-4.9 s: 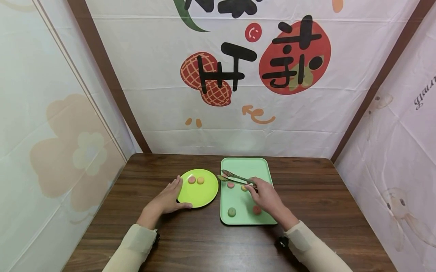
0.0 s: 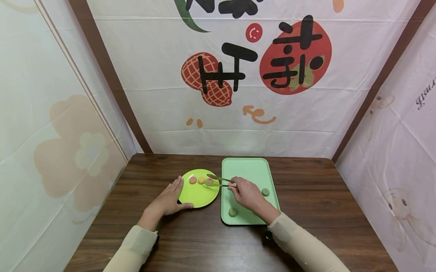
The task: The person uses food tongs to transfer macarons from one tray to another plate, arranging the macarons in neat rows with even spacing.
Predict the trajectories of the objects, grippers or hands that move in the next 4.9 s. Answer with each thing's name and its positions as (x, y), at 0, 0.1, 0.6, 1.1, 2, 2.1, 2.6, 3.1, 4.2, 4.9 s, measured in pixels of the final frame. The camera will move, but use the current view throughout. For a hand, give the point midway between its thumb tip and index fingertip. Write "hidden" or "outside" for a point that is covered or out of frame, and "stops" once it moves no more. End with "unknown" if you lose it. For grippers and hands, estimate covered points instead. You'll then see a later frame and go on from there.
metal food tongs: (223, 182) (224, 182) (229, 181) (235, 179) (246, 182) (247, 182) stops
right hand: (220, 186) (220, 186) (225, 185) (234, 184) (244, 187) stops

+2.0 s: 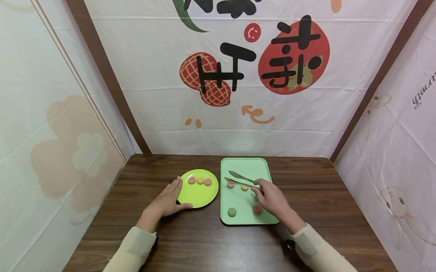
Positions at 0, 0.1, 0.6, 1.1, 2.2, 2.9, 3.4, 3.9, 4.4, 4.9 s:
metal food tongs: (245, 181) (246, 182) (246, 185) (245, 186) (246, 186) (246, 185) (244, 184) (239, 184) (233, 183) (225, 185)
pink macaron: (230, 185) (230, 185) (230, 185) (230, 185) (231, 184) (231, 182) (230, 181) (224, 181) (218, 181) (209, 182)
right hand: (243, 187) (244, 187) (244, 190) (243, 190) (243, 190) (243, 190) (242, 189) (236, 189) (231, 189) (223, 188)

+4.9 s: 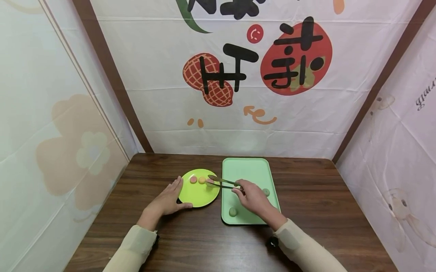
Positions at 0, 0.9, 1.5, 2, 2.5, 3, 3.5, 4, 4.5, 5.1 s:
metal food tongs: (226, 184) (211, 185) (207, 185) (205, 185) (203, 186) (203, 186) (209, 185) (219, 181) (226, 181) (236, 182)
pink macaron: (211, 181) (196, 184) (192, 185) stops
right hand: (224, 187) (210, 188) (205, 188) (203, 190) (202, 191) (202, 190) (209, 187) (218, 185) (226, 187) (235, 188)

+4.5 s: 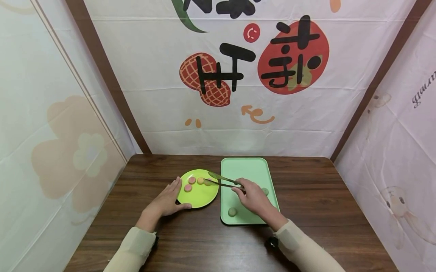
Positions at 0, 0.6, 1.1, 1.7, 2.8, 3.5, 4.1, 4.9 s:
metal food tongs: (225, 181) (234, 182) (242, 183) (252, 184) (261, 190) (261, 190) (260, 190) (255, 188)
right hand: (224, 187) (234, 188) (241, 188) (251, 189) (261, 194) (261, 195) (261, 195) (255, 194)

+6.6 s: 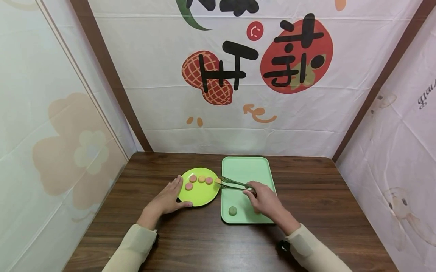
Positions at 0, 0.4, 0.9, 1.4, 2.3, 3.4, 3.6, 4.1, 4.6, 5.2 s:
metal food tongs: (236, 184) (230, 186) (223, 187) (220, 188) (217, 188) (215, 187) (216, 187) (222, 187) (229, 187) (239, 187)
yellow macaron: (218, 181) (212, 183) (206, 184) (203, 185) (200, 186) stops
right hand: (235, 189) (230, 191) (224, 192) (219, 191) (216, 190) (215, 190) (217, 191) (222, 191) (229, 192) (238, 192)

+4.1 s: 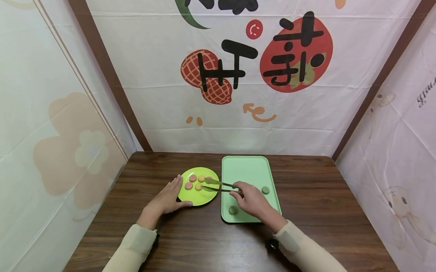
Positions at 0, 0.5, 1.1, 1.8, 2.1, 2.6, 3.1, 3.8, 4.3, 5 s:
metal food tongs: (222, 187) (228, 187) (239, 187) (246, 190) (248, 192) (248, 199) (248, 204) stops
right hand: (222, 191) (229, 192) (238, 191) (247, 195) (250, 198) (252, 201) (252, 205) stops

